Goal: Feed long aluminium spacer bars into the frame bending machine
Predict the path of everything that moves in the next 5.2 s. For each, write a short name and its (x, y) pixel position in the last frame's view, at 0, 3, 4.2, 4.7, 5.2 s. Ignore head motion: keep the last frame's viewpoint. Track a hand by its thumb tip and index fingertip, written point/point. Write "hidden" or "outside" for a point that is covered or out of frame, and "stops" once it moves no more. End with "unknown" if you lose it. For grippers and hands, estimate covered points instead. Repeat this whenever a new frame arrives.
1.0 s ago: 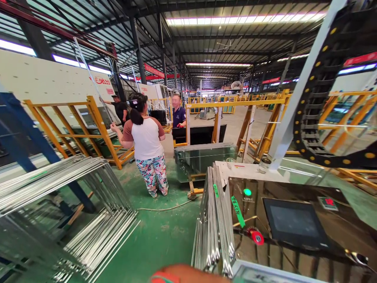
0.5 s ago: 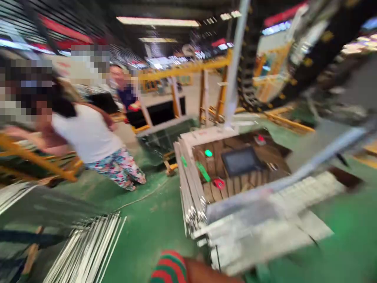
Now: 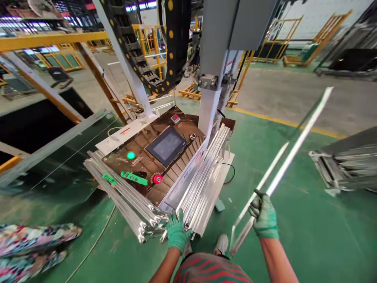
bent aluminium spacer bar frame: (276, 182) (285, 158) (208, 174) (165, 179) (134, 220)
left hand: (186, 229)/(178, 210) (262, 190)/(246, 179) (210, 207)/(215, 201) (178, 201)/(188, 186) (147, 220)/(158, 211)

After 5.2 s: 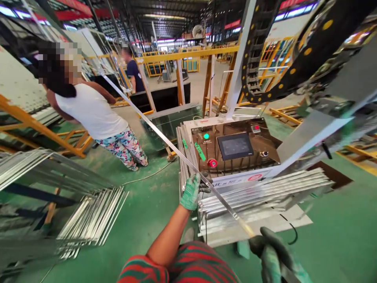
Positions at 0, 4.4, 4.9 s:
bent aluminium spacer bar frame: (194, 168) hidden (206, 152)
left hand: (204, 173)/(206, 178) (214, 173)/(226, 179) (213, 165)/(220, 174)

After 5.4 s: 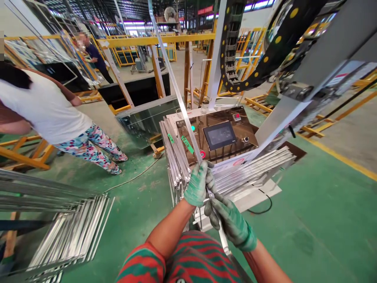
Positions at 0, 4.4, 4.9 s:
bent aluminium spacer bar frame: (195, 143) (200, 146) (202, 147)

